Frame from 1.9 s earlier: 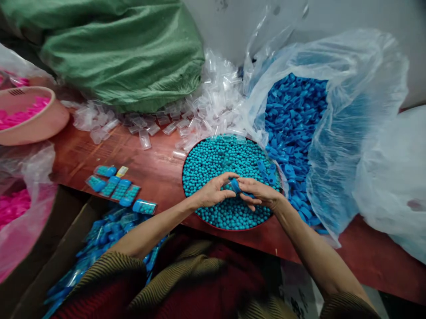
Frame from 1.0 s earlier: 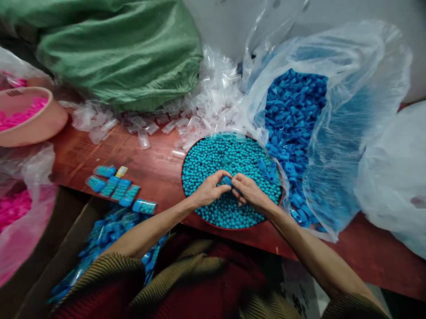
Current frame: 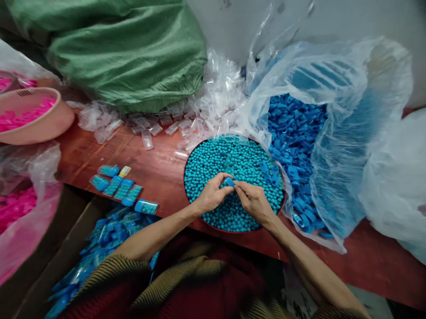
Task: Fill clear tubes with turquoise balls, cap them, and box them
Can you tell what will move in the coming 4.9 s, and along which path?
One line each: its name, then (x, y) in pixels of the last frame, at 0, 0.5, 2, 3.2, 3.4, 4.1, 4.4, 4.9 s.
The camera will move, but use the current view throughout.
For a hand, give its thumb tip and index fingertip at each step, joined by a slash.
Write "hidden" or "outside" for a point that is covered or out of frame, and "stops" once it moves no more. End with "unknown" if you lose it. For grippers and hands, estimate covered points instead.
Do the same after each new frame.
clear tube of turquoise balls with blue cap: (228, 183) (230, 180) (146, 178) stops
left hand: (233, 188)/(234, 180) (234, 188)/(235, 174) (202, 174)/(203, 170) (232, 182)/(233, 168) (232, 183)/(235, 170) (233, 186)/(234, 176) (234, 187)/(234, 176) (230, 185)/(233, 168)
right hand: (235, 188)/(227, 188) (239, 181)/(235, 167) (261, 167)/(265, 165) (238, 179)/(231, 175) (237, 180)/(229, 179) (239, 185)/(231, 184) (239, 175)/(239, 168) (220, 198)/(232, 166)

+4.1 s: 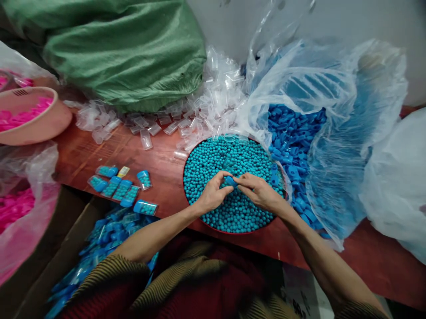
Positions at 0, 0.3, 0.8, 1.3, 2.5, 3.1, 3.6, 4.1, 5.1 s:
clear tube of turquoise balls with blue cap: (228, 182) (230, 182) (228, 180) (229, 186) (160, 184) stops
left hand: (232, 187)/(233, 176) (233, 188)/(233, 176) (229, 187)/(232, 169) (232, 187)/(233, 177) (233, 177)/(235, 169) (231, 174)/(232, 172) (232, 178)/(233, 172) (233, 182)/(236, 166) (234, 181)/(234, 172)
right hand: (238, 186)/(230, 184) (238, 176)/(238, 169) (219, 200)/(231, 167) (221, 197)/(227, 172) (263, 176)/(251, 168) (245, 181)/(245, 178) (239, 172)/(232, 168) (239, 173)/(236, 176) (237, 182)/(233, 181)

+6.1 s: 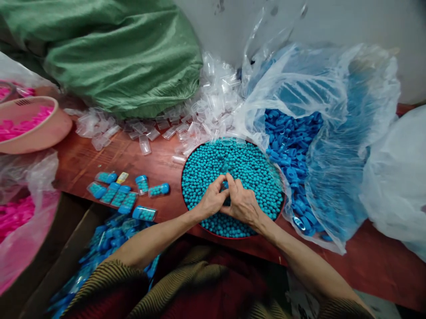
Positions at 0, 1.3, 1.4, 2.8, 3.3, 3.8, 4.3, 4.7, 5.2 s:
clear tube of turquoise balls with blue cap: (226, 187) (139, 159) stops
clear tube of turquoise balls with blue cap: hidden hidden hidden (228, 167) (227, 171) (229, 173) (230, 175) stops
left hand: (232, 190)/(232, 185) (229, 175)/(230, 165) (229, 175)/(230, 167) (227, 172)/(228, 165) (225, 179)/(228, 172) (229, 180)/(228, 172) (234, 181)/(232, 173) (234, 182)/(233, 170) (234, 182)/(235, 173)
right hand: (217, 201)/(224, 172) (274, 154)/(268, 148) (277, 155)/(270, 150) (240, 171)/(236, 168) (242, 171)/(240, 168) (235, 172)/(233, 172) (238, 174)/(235, 171) (237, 177)/(231, 176) (236, 184)/(233, 182)

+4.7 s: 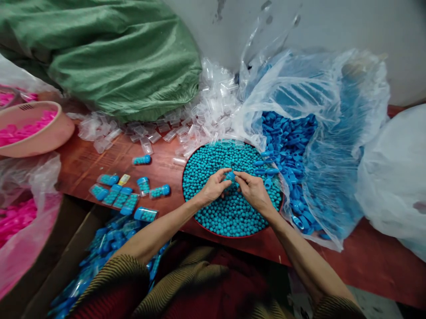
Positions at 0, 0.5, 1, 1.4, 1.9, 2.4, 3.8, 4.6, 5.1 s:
clear tube of turquoise balls with blue cap: (230, 177) (230, 179) (229, 182) (227, 183) (227, 184) (230, 185) (219, 190) (220, 187) (221, 191)
left hand: (234, 182)/(233, 170) (234, 182)/(234, 173) (233, 187)/(234, 173) (233, 191)/(233, 175) (232, 191)/(234, 180) (234, 194)/(235, 175) (223, 189)/(223, 181) (224, 190)/(220, 176) (227, 197)/(224, 185)
right hand: (237, 177)/(231, 176) (236, 184)/(233, 182) (237, 183)/(233, 184) (235, 186)/(230, 187) (236, 189)/(230, 190) (238, 184)/(233, 171) (211, 200)/(220, 177) (214, 204)/(220, 174) (217, 208)/(220, 183)

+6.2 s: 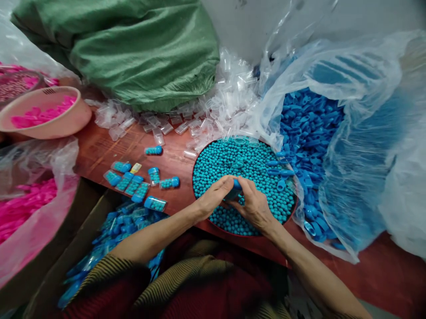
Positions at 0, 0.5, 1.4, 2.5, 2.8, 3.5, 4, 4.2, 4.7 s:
clear tube of turquoise balls with blue cap: (234, 189) (235, 193) (243, 201) (245, 229) (242, 235) (238, 189) (236, 191) (224, 187) (160, 173)
left hand: (235, 179)/(241, 183) (237, 189)/(237, 178) (248, 223)/(244, 187) (252, 266)/(246, 208) (251, 253)/(246, 219) (238, 194)/(237, 197) (238, 197)/(238, 198) (220, 191)/(223, 188) (177, 176)/(174, 167)
right hand: (229, 198)/(239, 175) (223, 210)/(231, 178) (246, 213)/(246, 199) (245, 269)/(236, 205) unknown

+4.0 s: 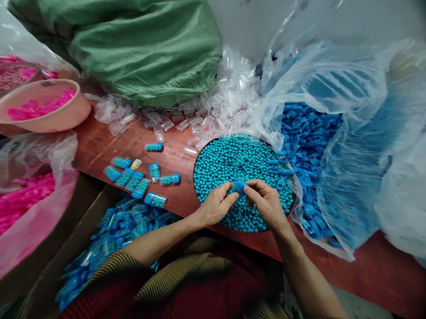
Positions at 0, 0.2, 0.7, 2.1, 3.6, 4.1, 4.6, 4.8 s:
clear tube of turquoise balls with blue cap: (238, 188) (225, 184) (162, 169) (167, 166) stops
left hand: (239, 193)/(239, 195) (222, 187)/(224, 185) (178, 172)/(175, 163) (239, 175)/(238, 174) (240, 181)/(241, 173) stops
right hand: (243, 186)/(240, 187) (240, 186)/(237, 180) (239, 166)/(236, 162) (259, 176)/(257, 170) (251, 179)/(246, 178) (247, 177)/(242, 178) (243, 184)/(237, 182) (248, 182)/(245, 174)

